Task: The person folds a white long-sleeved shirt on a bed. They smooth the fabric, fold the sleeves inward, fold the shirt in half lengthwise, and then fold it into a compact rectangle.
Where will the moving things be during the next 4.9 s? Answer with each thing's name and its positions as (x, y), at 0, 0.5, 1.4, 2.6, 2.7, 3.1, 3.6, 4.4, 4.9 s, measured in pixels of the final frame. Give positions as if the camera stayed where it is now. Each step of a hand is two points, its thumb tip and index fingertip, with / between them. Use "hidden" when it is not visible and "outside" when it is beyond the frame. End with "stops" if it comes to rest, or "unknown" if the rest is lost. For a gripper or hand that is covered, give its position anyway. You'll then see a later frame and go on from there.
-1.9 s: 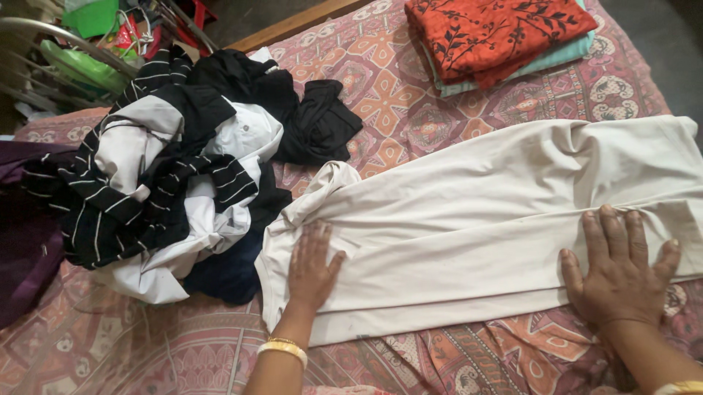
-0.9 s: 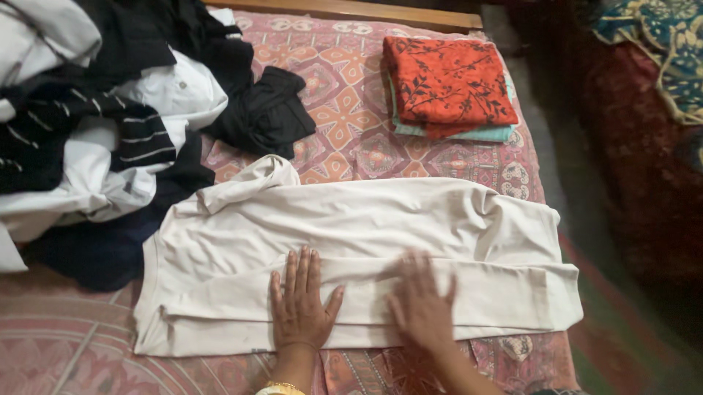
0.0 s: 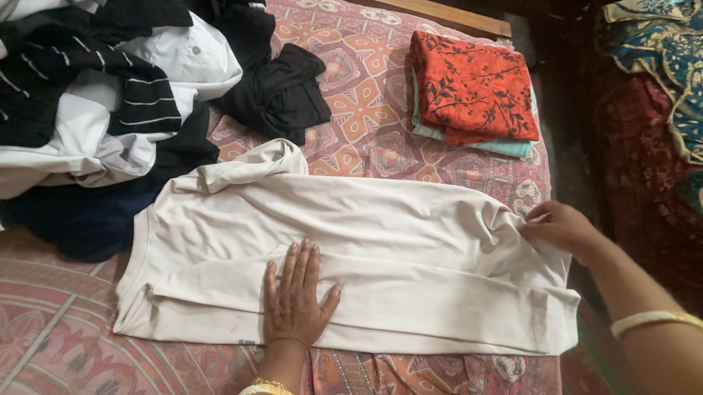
white long-sleeved shirt: (351, 261) (350, 260) (352, 256) (367, 245) (368, 248) (365, 246) (374, 257) (374, 260) (371, 265)
left hand: (337, 286)/(314, 246) (336, 284)/(314, 245) (336, 283)/(314, 244) (335, 283)/(313, 240) (336, 285)/(313, 240) (339, 286)/(315, 245) (214, 218)/(204, 183) (236, 225)/(231, 194) (157, 301)/(156, 252)
right hand: (522, 230)/(533, 222) (504, 230)/(497, 230) (532, 185)/(541, 167) (369, 268)/(371, 232) (376, 262)/(385, 227) (366, 288)/(378, 251) (367, 290)/(380, 254) stops

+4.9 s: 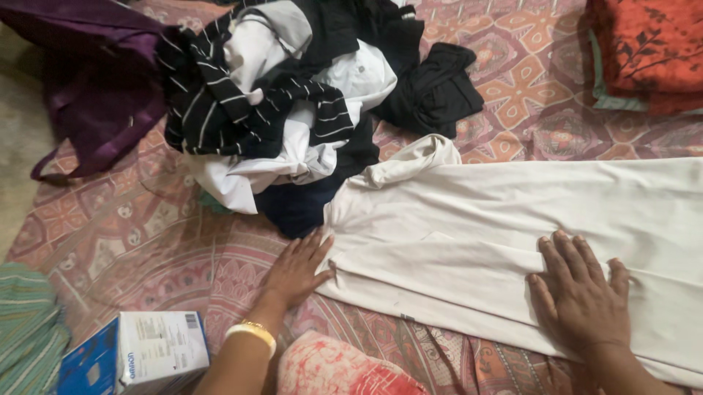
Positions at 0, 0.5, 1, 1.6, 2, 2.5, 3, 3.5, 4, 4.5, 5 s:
white long-sleeved shirt: (533, 247) (561, 234) (533, 232) (536, 235) (534, 237) (522, 258) (533, 267) (552, 277) (546, 281) (555, 280) (578, 286)
left hand: (337, 272)/(333, 234) (328, 263)/(318, 255) (329, 253)/(326, 250) (325, 255)/(318, 249) (317, 257)/(310, 249) (301, 274)/(295, 262) (316, 276)/(292, 252) (412, 274)/(390, 234) (402, 246)/(372, 213) (400, 230)/(380, 209) (400, 180)/(394, 175)
right hand: (535, 277)/(547, 237) (597, 300)/(637, 256) outside outside outside outside outside (585, 322)/(607, 281) (585, 331)/(607, 290) (586, 330)/(608, 289) (590, 335)/(613, 293)

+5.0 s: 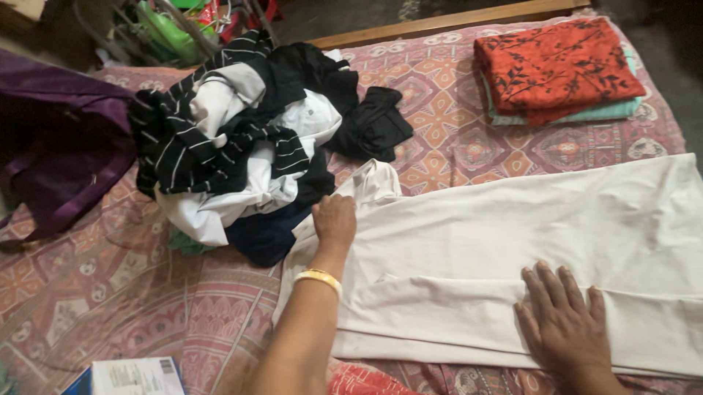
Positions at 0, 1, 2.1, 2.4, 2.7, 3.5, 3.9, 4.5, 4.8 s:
white long-sleeved shirt: (505, 269) (510, 270) (476, 261) (492, 271) (489, 284) (491, 292) (495, 288) (477, 291) (495, 292)
left hand: (355, 204)/(349, 201) (346, 180)/(340, 176) (350, 188)/(337, 177) (346, 182)/(339, 177) (334, 204)/(326, 199) (350, 273)/(344, 251) (349, 277)/(356, 263) (350, 276)/(350, 267) (340, 274)/(347, 266)
right hand: (520, 306)/(530, 268) (519, 308)/(530, 270) (593, 179)/(585, 144) (651, 172)/(646, 169) (689, 189)/(689, 178) (602, 267)/(588, 234) (362, 224)/(381, 199) (408, 268)/(399, 253) (401, 305)/(412, 278)

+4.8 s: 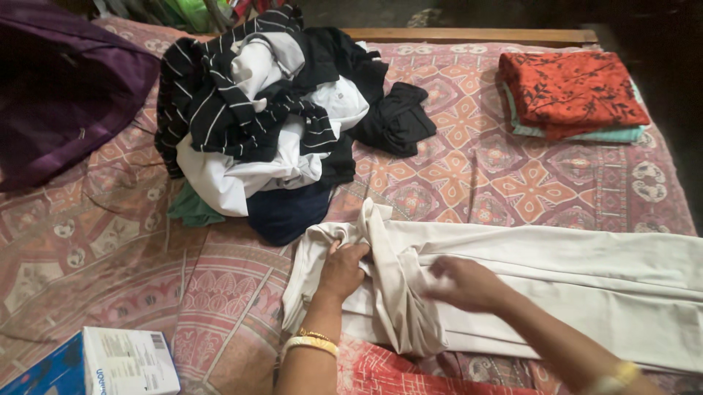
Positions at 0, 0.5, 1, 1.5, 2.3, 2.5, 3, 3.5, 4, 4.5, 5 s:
white long-sleeved shirt: (516, 291) (517, 283) (507, 286) (505, 288) (509, 285) (504, 278) (506, 280) (502, 278) (491, 279) (497, 281) (502, 283)
left hand: (355, 265)/(365, 257) (361, 269)/(369, 257) (348, 225)/(327, 231) (338, 224)/(329, 230) (331, 225)/(312, 218) (389, 282)/(387, 257) (384, 283)/(383, 276) (380, 273)/(380, 267) (383, 267)/(377, 266) (381, 267)/(379, 265) (389, 257)/(383, 258)
right hand: (424, 297)/(432, 274) (441, 244)/(446, 250) (557, 348)/(565, 344) (541, 349)/(550, 303) (569, 344)/(574, 307) (572, 343)/(575, 304) (619, 329)/(621, 312) (645, 296)/(630, 296) (640, 331)/(638, 293) (666, 323)/(657, 306) outside

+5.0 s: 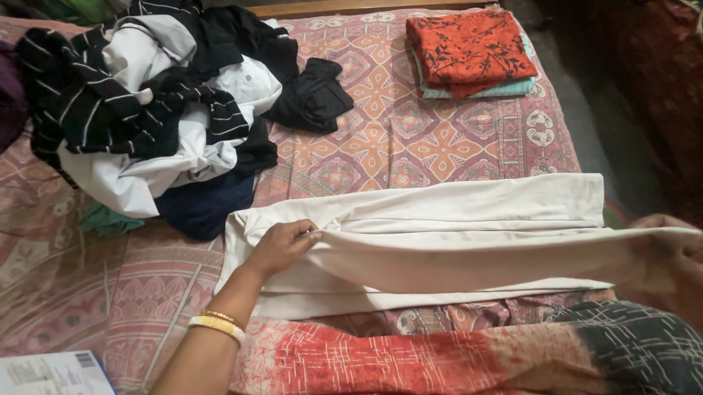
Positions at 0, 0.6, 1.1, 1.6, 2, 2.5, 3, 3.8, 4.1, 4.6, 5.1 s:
white long-sleeved shirt: (420, 244) (431, 247) (443, 245) (445, 249) (446, 246) (444, 242) (445, 245) stops
left hand: (318, 237)/(315, 239) (356, 202)/(350, 199) (372, 204)/(366, 200) (366, 196)/(358, 192) (399, 192)/(390, 184) (415, 217)/(412, 208) (407, 261)/(413, 251) (398, 232)/(392, 228) (398, 229)/(391, 223) (401, 237)/(398, 231) (385, 237)/(389, 227)
right hand: (604, 260)/(599, 243) (476, 234)/(486, 216) (465, 247)/(472, 226) (468, 246)/(473, 228) (468, 244)/(473, 227) (467, 243)/(474, 226) (469, 241)/(469, 218) (450, 226)/(453, 227) (449, 223)/(450, 223) (461, 225)/(463, 223) (461, 235)/(460, 227)

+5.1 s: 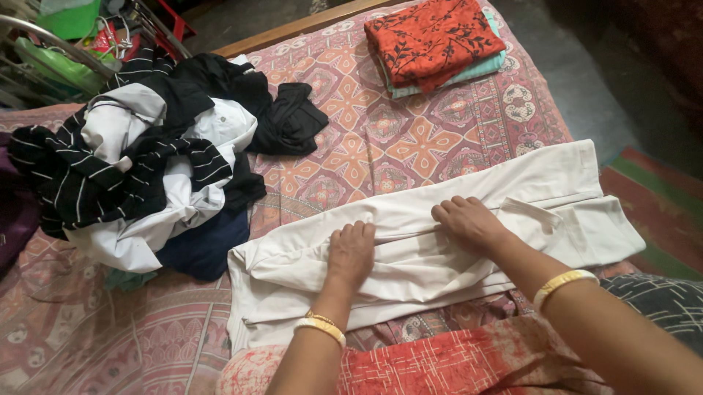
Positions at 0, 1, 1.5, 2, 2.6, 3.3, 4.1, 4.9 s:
white long-sleeved shirt: (428, 245) (410, 242) (400, 246) (393, 248) (391, 246) (402, 253) (414, 241) (414, 241)
left hand: (367, 243)/(370, 233) (361, 278)/(355, 250) (358, 298)/(358, 263) (358, 300)/(357, 266) (352, 296)/(355, 268) (318, 262)/(323, 243) (301, 262)/(287, 235) (272, 243)/(258, 243)
right hand: (443, 227)/(440, 219) (518, 218)/(527, 188) (510, 214)/(517, 201) (506, 200)/(515, 193) (523, 225)/(508, 199) (556, 165)/(532, 131) (551, 175)/(558, 163) (480, 200)/(497, 172)

